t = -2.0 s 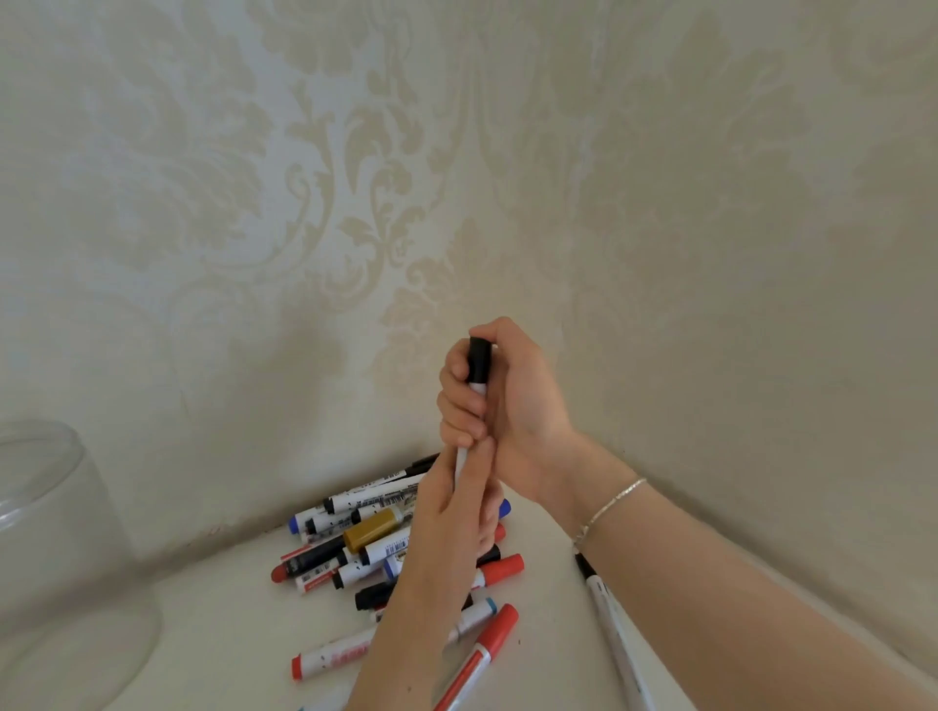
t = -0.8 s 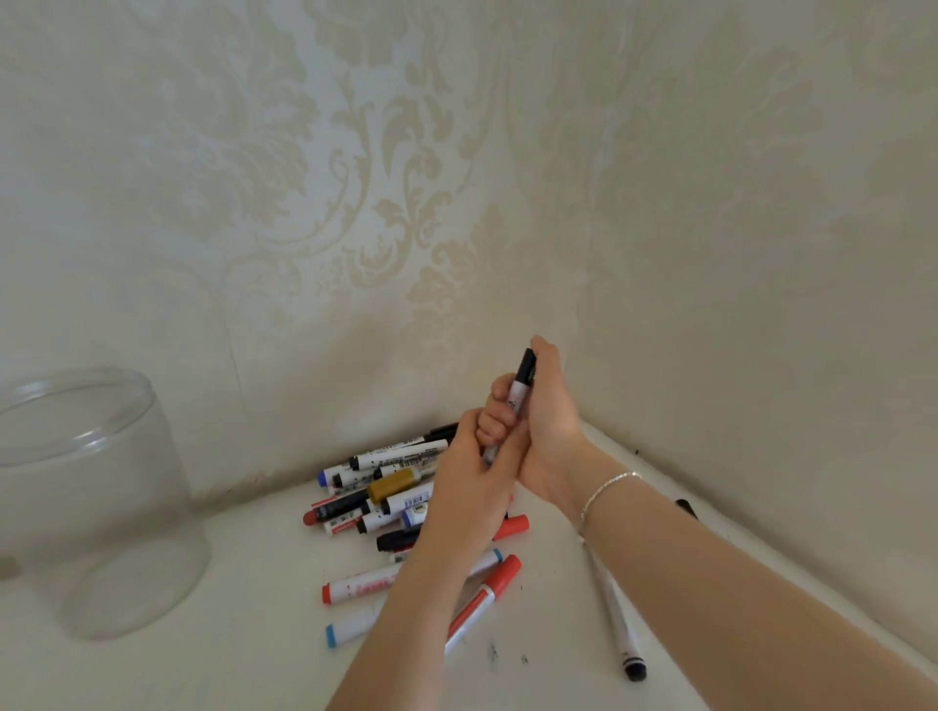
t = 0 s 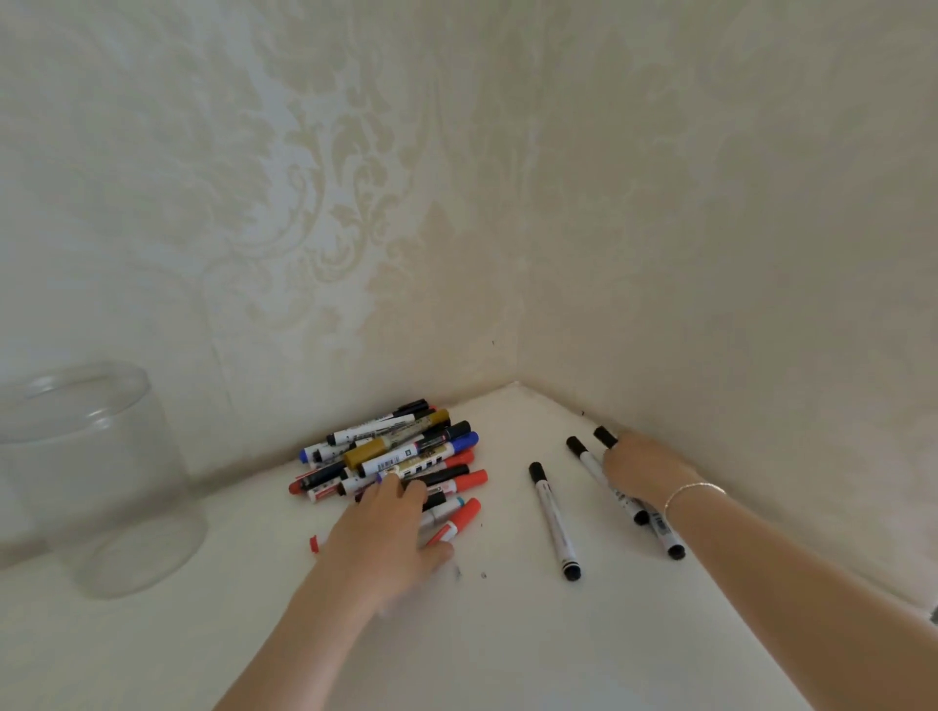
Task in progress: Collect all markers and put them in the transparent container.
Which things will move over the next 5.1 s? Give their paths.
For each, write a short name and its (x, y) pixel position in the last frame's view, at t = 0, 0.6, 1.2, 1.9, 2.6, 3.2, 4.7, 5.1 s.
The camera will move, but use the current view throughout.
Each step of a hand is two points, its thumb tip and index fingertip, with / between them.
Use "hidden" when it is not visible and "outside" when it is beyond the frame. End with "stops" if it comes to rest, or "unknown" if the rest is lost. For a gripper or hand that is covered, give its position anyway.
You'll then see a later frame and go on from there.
bunch of white markers, mostly black-capped: (583, 503) (535, 527) (494, 472) (476, 503) (498, 484) (535, 474) (477, 370) (359, 361)
bunch of red and light-blue markers: (410, 540) (412, 532) (453, 497) (483, 511) (499, 504) (536, 494) (479, 379) (382, 369)
bunch of blue, red and black markers: hidden hidden hidden hidden (434, 498) (474, 496) (445, 491) (445, 491)
gold marker: (396, 437) (396, 437) (396, 437) (381, 438) (411, 441) (425, 459) (404, 460) (404, 460)
left hand: (459, 529)/(433, 483) (450, 527)/(434, 490) (477, 463)/(478, 458) (442, 438)/(428, 401) (450, 443)/(408, 411) (503, 463)/(500, 419) (446, 392)/(484, 397) (389, 391)/(401, 380)
right hand: (614, 449)/(614, 443) (520, 496)/(533, 463) (482, 463)/(489, 457) (466, 478)/(481, 480) (484, 457)/(514, 447) (515, 460)/(537, 447) (477, 342)/(504, 331) (358, 327)/(389, 315)

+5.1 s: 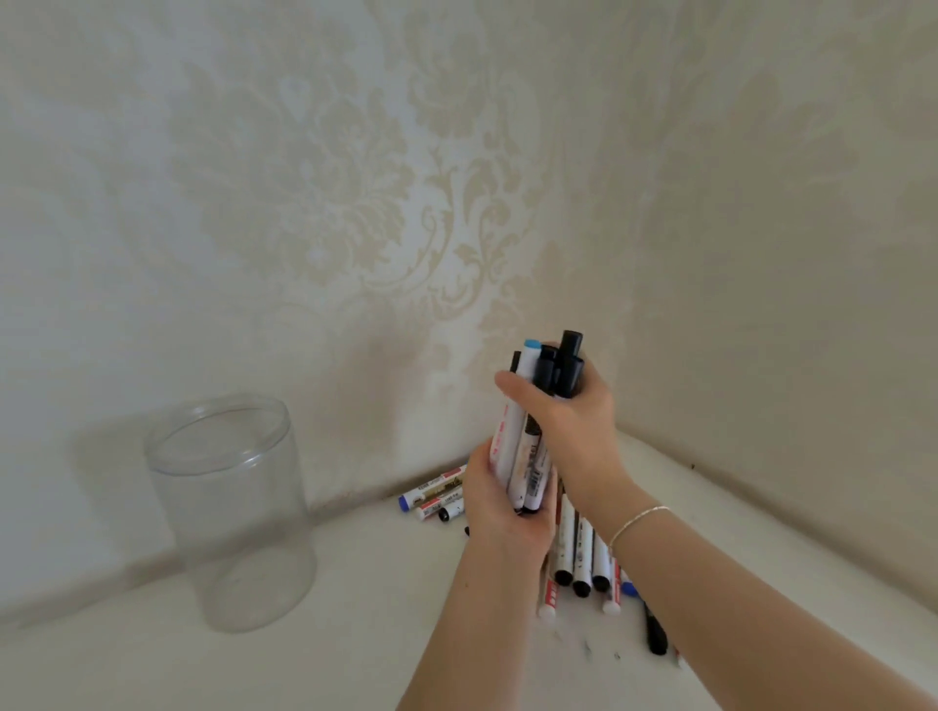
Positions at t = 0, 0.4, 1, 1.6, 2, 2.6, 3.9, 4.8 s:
bunch of white markers, mostly black-capped: (533, 422) (461, 368) (208, 287) (231, 443) (247, 485) (252, 531) (447, 496) (445, 497)
bunch of red and light-blue markers: (514, 418) (443, 356) (181, 282) (209, 448) (231, 492) (254, 531) hidden hidden
transparent round container: (236, 513) (236, 513) (236, 513) (232, 539) (244, 535) (262, 518) (449, 471) (450, 473)
bunch of blue, red and black markers: (633, 586) (633, 586) (633, 586) (633, 586) (633, 586) (633, 586) (626, 547) (607, 373)
left hand: (513, 439)/(529, 429) (455, 397)/(455, 408) (89, 282)/(145, 313) (263, 448)/(243, 437) (262, 467)/(224, 418) (300, 487)/(223, 379) (508, 490)/(468, 365) (509, 489)/(469, 363)
right hand: (497, 374)/(526, 362) (417, 286)/(432, 255) (177, 203)/(195, 178) (192, 386)/(184, 361) (209, 447)/(208, 423) (278, 393)/(271, 392) (574, 493)/(640, 455) (589, 326)/(639, 305)

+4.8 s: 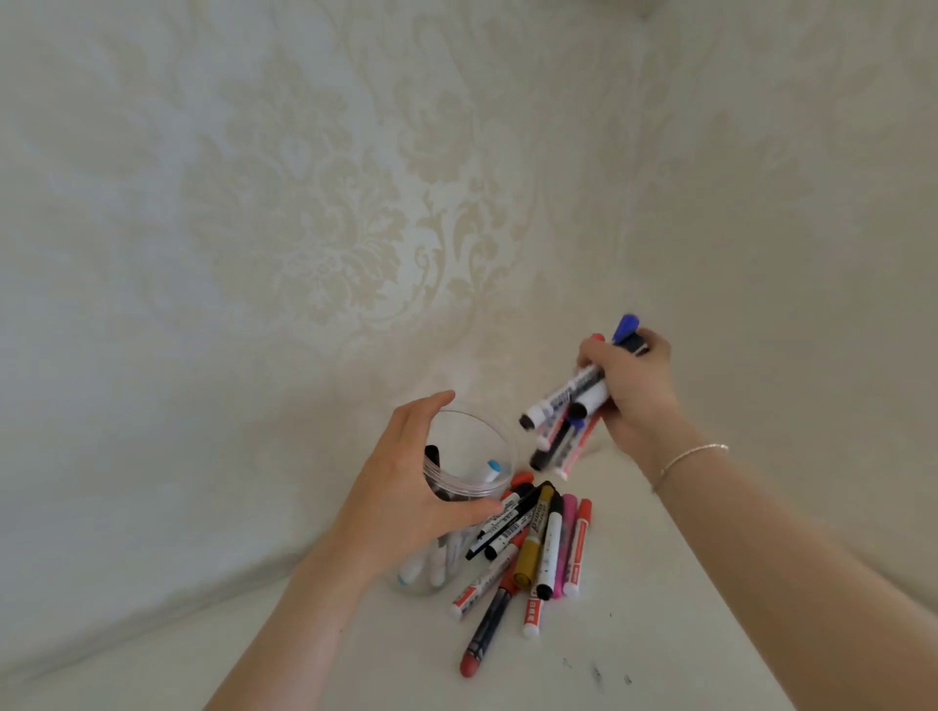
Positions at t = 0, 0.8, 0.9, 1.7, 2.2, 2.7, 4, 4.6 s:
transparent round container: (448, 501) (430, 503) (428, 504) (428, 500) (426, 496) (425, 498) (445, 501) (437, 498)
bunch of blue, red and black markers: (586, 396) (455, 420) (449, 441) (413, 481) (411, 484) (402, 482) (424, 506) (434, 509)
left hand: (506, 514)/(461, 392) (495, 525)/(427, 374) (495, 520)/(424, 374) (492, 514)/(440, 386) (482, 517)/(421, 384) (479, 519)/(409, 375) (493, 561)/(446, 398) (483, 555)/(436, 395)
right hand: (575, 351)/(622, 328) (433, 407)/(444, 380) (429, 404)/(438, 385) (430, 379)/(447, 359) (465, 346)/(491, 298) (415, 422)/(414, 427) (441, 497)/(415, 477) (417, 479)/(408, 488)

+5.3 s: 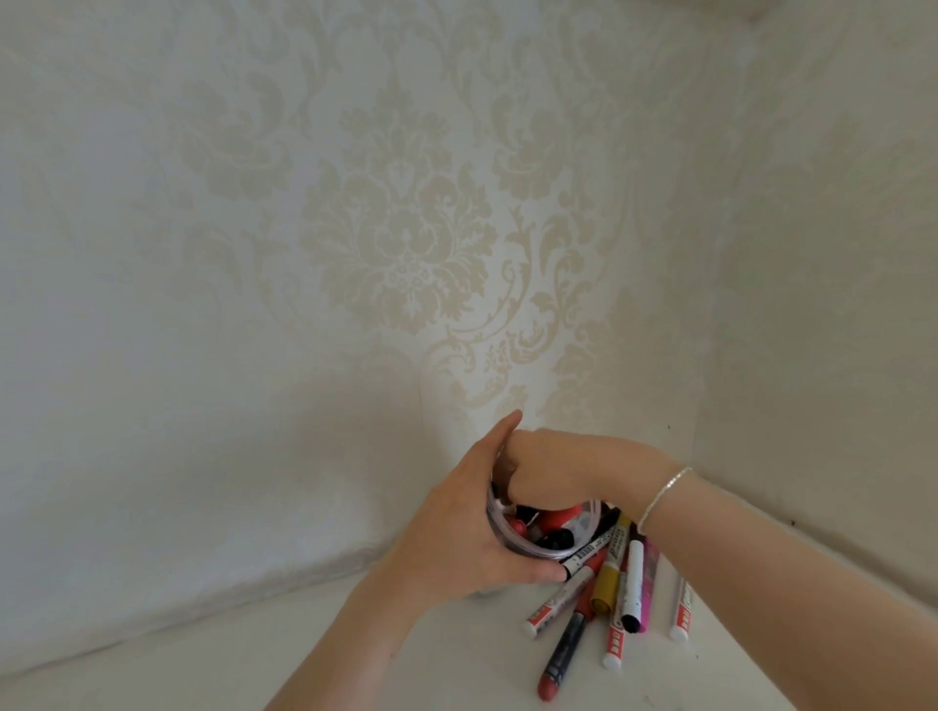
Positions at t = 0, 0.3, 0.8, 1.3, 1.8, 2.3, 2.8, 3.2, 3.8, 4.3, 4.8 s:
transparent round container: (528, 516) (536, 525) (533, 519) (526, 523) (527, 531) (529, 544) (533, 549) (533, 547) (522, 537) (507, 528) (509, 526)
bunch of blue, red and black markers: (539, 522) (548, 527) (535, 530) (524, 537) (524, 555) (531, 558) (531, 559) (531, 557) (526, 546) hidden hidden
left hand: (568, 578)/(524, 409) (579, 595)/(545, 427) (576, 601)/(527, 417) (549, 608)/(526, 437) (544, 625)/(519, 451) (546, 637)/(518, 461) (552, 643)/(523, 461) (547, 636)/(525, 462) (539, 624)/(511, 454) (530, 617)/(496, 455) (533, 618)/(499, 453)
right hand: (513, 485)/(510, 503) (532, 490)/(520, 497) (550, 523)/(518, 491) (536, 513)/(484, 520) (496, 535)/(480, 532) (488, 516)/(482, 526) (502, 616)/(503, 533) (537, 612)/(513, 531) (483, 516)/(483, 517) (458, 498)/(461, 497) (468, 500)/(488, 525)

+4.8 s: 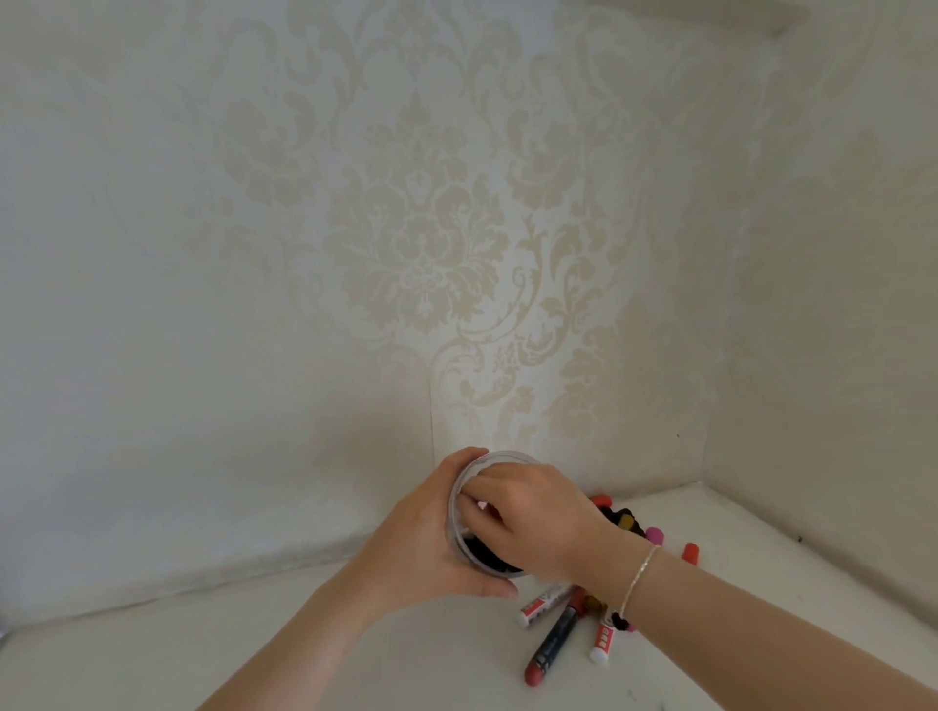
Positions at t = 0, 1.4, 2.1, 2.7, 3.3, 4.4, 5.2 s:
gold marker: (611, 557) (504, 446) (473, 522) (477, 523) (477, 524) hidden (479, 518)
pair of white markers with red and black caps: (613, 604) (613, 604) (613, 604) (628, 601) (647, 596) (525, 476) (530, 503)
right hand: (465, 490)/(483, 516) (488, 466)/(506, 368) (488, 484)/(465, 488) (630, 560)/(650, 533) (626, 559)/(634, 555) (501, 451)/(506, 436) (707, 526)/(729, 500)

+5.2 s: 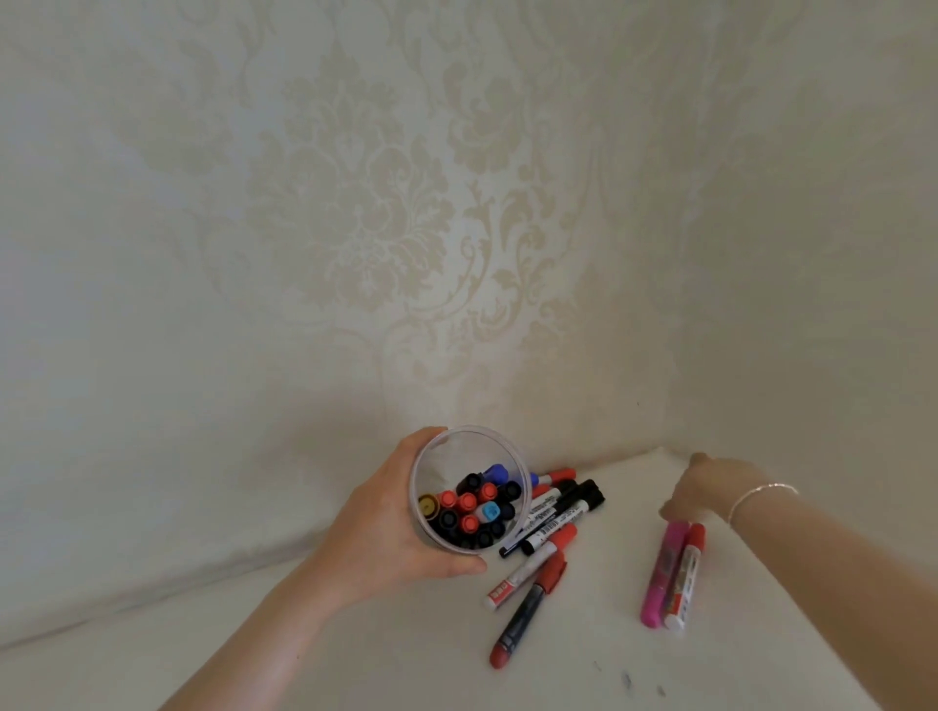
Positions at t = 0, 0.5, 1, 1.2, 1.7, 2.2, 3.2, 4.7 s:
pink marker and red-capped marker pair: (674, 573) (676, 571) (528, 389) (506, 408) (467, 431) (474, 480) (454, 487) (438, 482)
left hand: (487, 577)/(453, 429) (492, 577)/(457, 428) (498, 573)/(463, 426) (499, 572)/(464, 426) (499, 572)/(470, 433) (496, 578)/(477, 450) (491, 558)/(465, 432) (492, 567)/(455, 425)
right hand: (667, 491)/(687, 463) (645, 522)/(649, 517) (505, 341)/(506, 337) (499, 367)/(514, 345) (444, 389)/(482, 426) (443, 455)/(472, 492) (422, 476)/(436, 492) (566, 536)/(543, 500)

